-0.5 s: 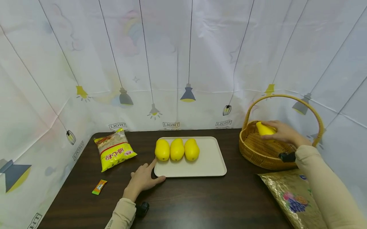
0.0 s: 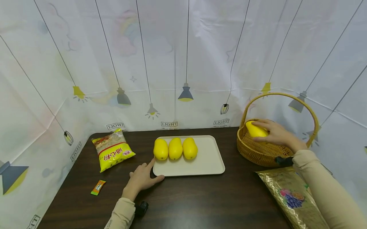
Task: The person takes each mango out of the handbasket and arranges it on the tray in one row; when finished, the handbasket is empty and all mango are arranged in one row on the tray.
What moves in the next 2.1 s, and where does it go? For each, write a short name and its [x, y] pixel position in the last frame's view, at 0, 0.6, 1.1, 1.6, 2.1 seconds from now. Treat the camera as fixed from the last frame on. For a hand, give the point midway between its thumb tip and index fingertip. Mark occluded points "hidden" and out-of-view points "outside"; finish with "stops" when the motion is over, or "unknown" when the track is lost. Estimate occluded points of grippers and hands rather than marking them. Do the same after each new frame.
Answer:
yellow mango: [257, 130] [233, 141] [216, 148] [208, 150] [205, 148]
right hand: [257, 131] [235, 140] [217, 147] [210, 148] [206, 147]

